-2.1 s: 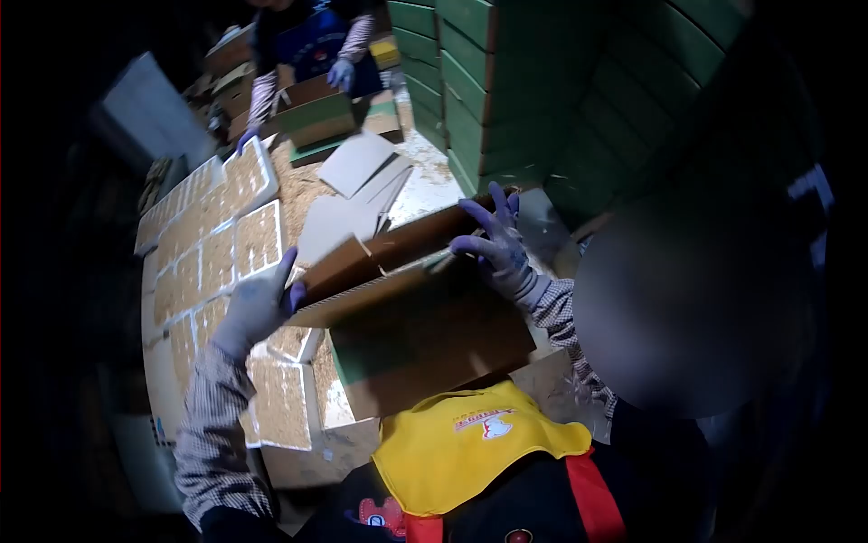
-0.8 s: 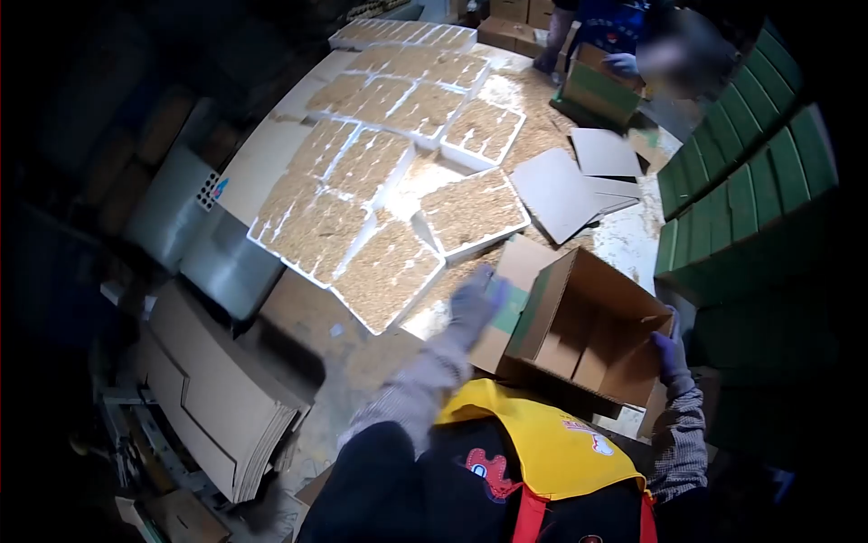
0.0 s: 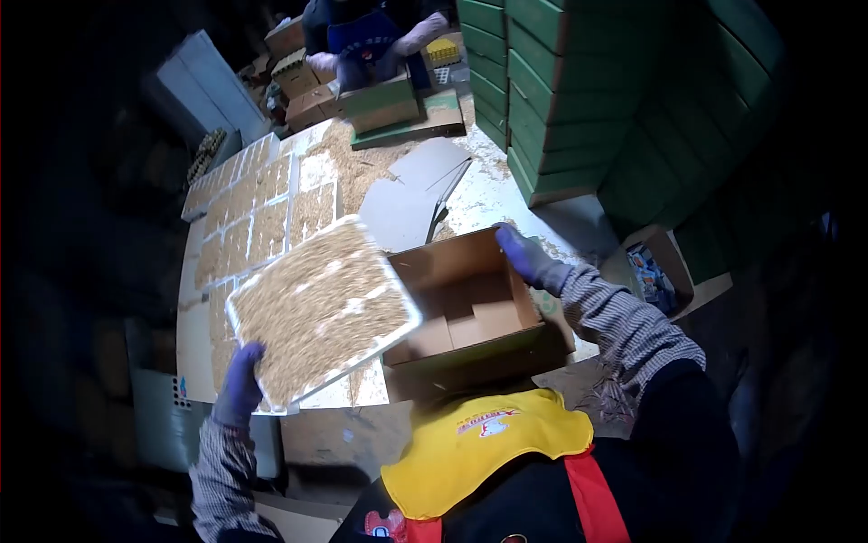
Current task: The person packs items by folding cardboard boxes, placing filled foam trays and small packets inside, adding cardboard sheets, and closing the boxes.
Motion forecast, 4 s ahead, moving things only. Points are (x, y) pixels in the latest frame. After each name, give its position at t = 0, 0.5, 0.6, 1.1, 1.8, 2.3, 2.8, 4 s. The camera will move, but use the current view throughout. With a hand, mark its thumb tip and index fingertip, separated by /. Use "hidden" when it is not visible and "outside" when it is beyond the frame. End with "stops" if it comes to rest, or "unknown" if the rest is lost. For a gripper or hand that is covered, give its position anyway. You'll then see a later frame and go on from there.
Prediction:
green and brown cardboard box: (458, 310) (455, 320) (454, 321) (489, 205) stops
green and brown cardboard box: (522, 360) (522, 360) (522, 360) (522, 360) (522, 360) (522, 360) (522, 360) (472, 308)
filled white foam tray: (323, 312) (467, 307) (461, 315) (457, 318) (457, 318) (457, 318) hidden hidden
gray cardboard sheet: (397, 217) (397, 217) (397, 217) (400, 212) (425, 217) (370, 210) (437, 324) (494, 214)
left hand: (265, 349)/(276, 330) (418, 325)/(396, 328) (422, 331)/(396, 332) (402, 238)/(398, 217) (407, 233)/(408, 226) (372, 225)/(367, 198) (397, 343)/(408, 318) (420, 385)/(424, 333)
right hand: (500, 232)/(501, 225) (513, 237)/(506, 233) (507, 243)/(503, 236) (529, 251)/(528, 244) (652, 259)/(658, 258) (502, 313)/(499, 292) (477, 324)/(462, 305) (551, 349)/(546, 310)

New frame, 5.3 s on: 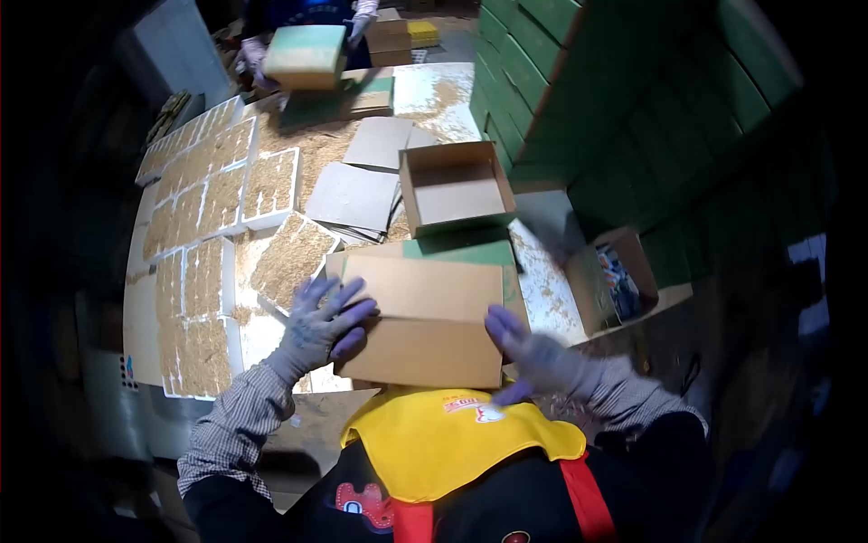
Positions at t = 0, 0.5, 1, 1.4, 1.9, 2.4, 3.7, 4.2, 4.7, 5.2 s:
green and brown cardboard box: (456, 193) (456, 193) (456, 193) (456, 193) (456, 193) (456, 193) (456, 193) (456, 193) (468, 186) (475, 212)
green and brown cardboard box: (418, 320) (447, 287) (441, 287) (422, 282) (428, 294) (431, 285) (424, 293) (432, 290) (376, 163) (459, 170)
filled white foam tray: (294, 258) (294, 258) (284, 275) (249, 232) (442, 272) (439, 286) hidden hidden hidden hidden
gray cardboard sheet: (353, 197) (353, 197) (353, 197) (353, 197) (353, 197) (360, 196) (428, 295) (463, 176) stops
left hand: (362, 327)/(375, 302) (313, 276)/(307, 275) (260, 303)/(270, 304) (182, 269)/(199, 262) (378, 277)/(366, 275) (338, 222)/(342, 193) (400, 331)/(419, 326) (386, 294)/(376, 282) (331, 181)/(338, 184) (390, 214)/(379, 207)
right hand: (494, 384)/(493, 305) (501, 258)/(503, 232) (490, 239)/(494, 223) (490, 212)/(486, 208) (493, 216)/(484, 214) (495, 232)/(496, 219) (470, 276)/(452, 246) (470, 305)/(485, 281) (511, 234)/(495, 211) (522, 234)/(534, 210)

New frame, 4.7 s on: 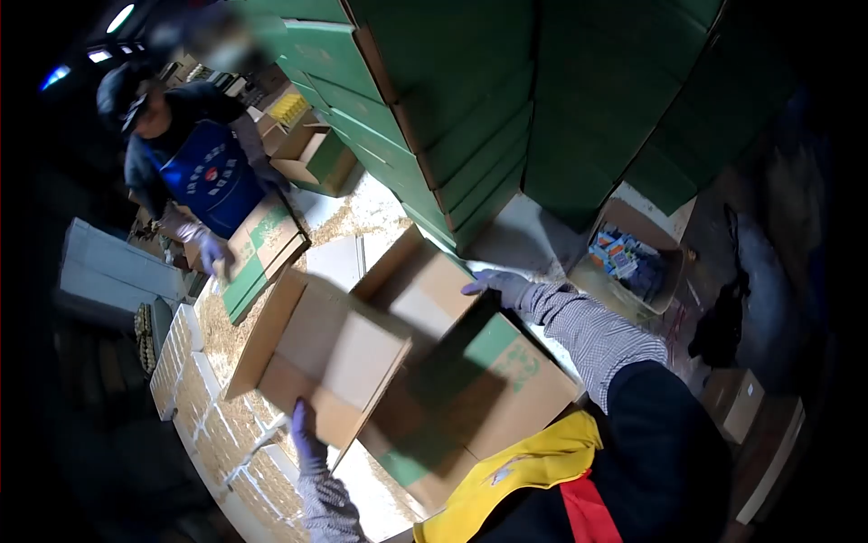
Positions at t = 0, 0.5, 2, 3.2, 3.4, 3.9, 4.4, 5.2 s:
green and brown cardboard box: (423, 288) (445, 339) stops
green and brown cardboard box: (323, 360) (401, 287) stops
green and brown cardboard box: (468, 400) (468, 400) (485, 457) (485, 379) (467, 394) (450, 416) (445, 438) (446, 438)
filled white foam tray: (323, 542) (323, 542) (323, 542) (336, 525) (349, 541) (362, 458) (456, 428) (451, 434)
left hand: (302, 405)/(309, 394) (372, 392)/(360, 376) (475, 527)/(435, 490) outside outside (320, 528)/(314, 508) (423, 485)/(411, 483) (308, 415)/(304, 401)
right hand: (497, 295)/(467, 287) (508, 313)/(504, 273) (538, 460)/(527, 438) (505, 343)/(497, 315) (480, 344)/(470, 321) (447, 346)/(439, 332) (459, 368)/(451, 354) (628, 258)/(631, 250)

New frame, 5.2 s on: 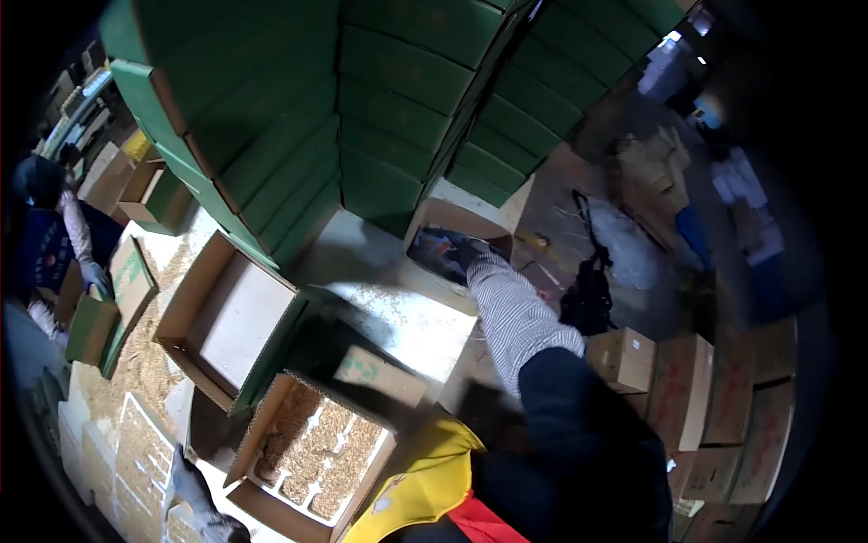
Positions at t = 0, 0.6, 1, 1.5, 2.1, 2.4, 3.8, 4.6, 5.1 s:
green and brown cardboard box: (231, 323) (231, 323) (231, 323) (231, 323) (228, 319) hidden (258, 335) stops
green and brown cardboard box: (312, 459) (312, 459) (312, 459) (311, 456) (150, 432) (213, 308) stops
green and brown cardboard box: (373, 373) (373, 373) (373, 373) (373, 373) (373, 373) (373, 373) (294, 450) (337, 444) (318, 401)
gray cardboard sheet: (199, 404) (199, 404) (312, 434) (216, 318) stops
small colorful packet: (441, 244) (336, 496) hidden hidden hidden hidden hidden hidden hidden
left hand: (186, 462)/(179, 449) (233, 524)/(222, 516) (325, 510)/(310, 493) (295, 489)/(296, 478) (157, 486)/(165, 463) (188, 366)/(193, 355) (248, 519)/(251, 517) (323, 506)/(279, 493) (269, 484)/(265, 475)
right hand: (458, 254)/(460, 245) (340, 456)/(314, 437) (354, 470)/(316, 464) (348, 425)/(333, 394) (306, 314)/(275, 294) (307, 325)/(286, 287) (354, 419)/(330, 437) (375, 463)/(334, 431) (331, 375)/(327, 361)

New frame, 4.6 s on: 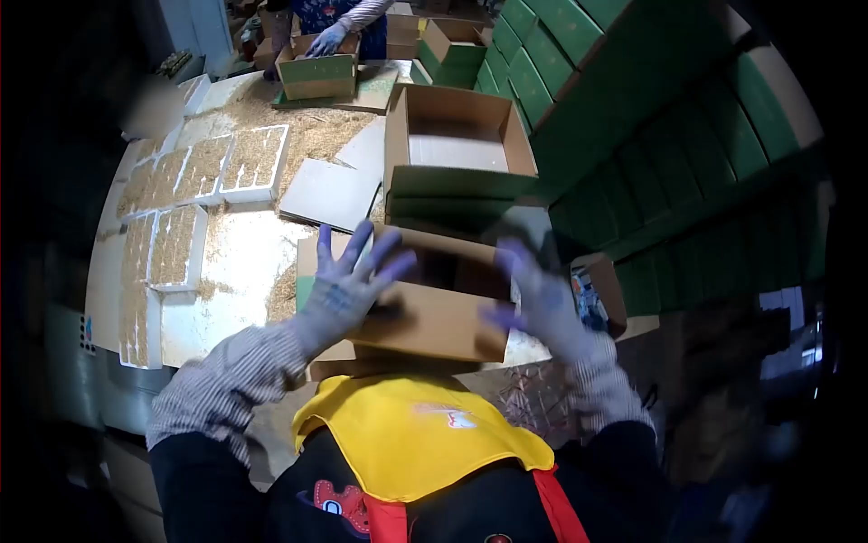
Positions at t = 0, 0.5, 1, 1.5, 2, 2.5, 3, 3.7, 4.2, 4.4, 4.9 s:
green and brown cardboard box: (427, 299) (404, 280) (424, 286) (394, 283) (403, 297) (388, 283) (387, 288) (387, 288) (387, 288) (387, 288) (318, 249)
filled white foam tray: (136, 323) (136, 323) (144, 328) (218, 289) (401, 275) (387, 293) (387, 293) (387, 293) hidden hidden hidden
gray cardboard sheet: (330, 193) (330, 193) (330, 193) (330, 193) (330, 193) (332, 192) hidden hidden (379, 288) (477, 125) (477, 125)
left hand: (392, 303)/(396, 252) (334, 267)/(333, 263) (152, 365)/(151, 367) (179, 365)/(181, 347) (350, 310)/(336, 272) (300, 214)/(302, 182) (304, 210)/(308, 201) (218, 245)/(215, 236) (351, 334)/(369, 327) (291, 282)/(297, 258) (250, 269)/(273, 263)
right hand: (488, 309)/(503, 259) (493, 255)/(483, 253) (469, 259)/(471, 243) (461, 243)/(473, 223) (470, 240)/(470, 228) (452, 252)/(456, 239) (553, 327)/(556, 321) (532, 284)/(533, 268) (404, 317)/(390, 283) (477, 288)/(478, 253) (526, 219)/(524, 197)

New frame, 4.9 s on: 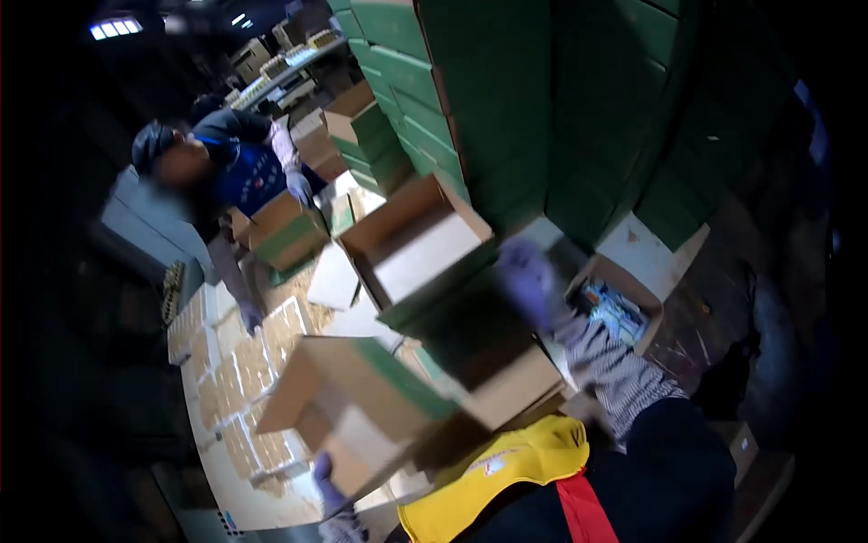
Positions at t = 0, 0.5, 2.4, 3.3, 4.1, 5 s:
green and brown cardboard box: (355, 411) (398, 237) stops
green and brown cardboard box: (488, 380) (488, 380) (431, 410) (450, 382) (439, 400) (429, 410)
filled white foam tray: (274, 441) (274, 441) (274, 441) (303, 459) (423, 390) (438, 404)
left hand: (318, 448)/(334, 433) (362, 277)/(364, 282) (348, 388)/(366, 379) (303, 485)/(311, 479) (381, 420)/(379, 425) (301, 351)/(295, 343)
right hand: (487, 297)/(478, 274) (479, 273)/(481, 228) (483, 352)/(463, 348) (470, 319)/(475, 313) (451, 318)/(449, 311) (582, 310)/(598, 303)

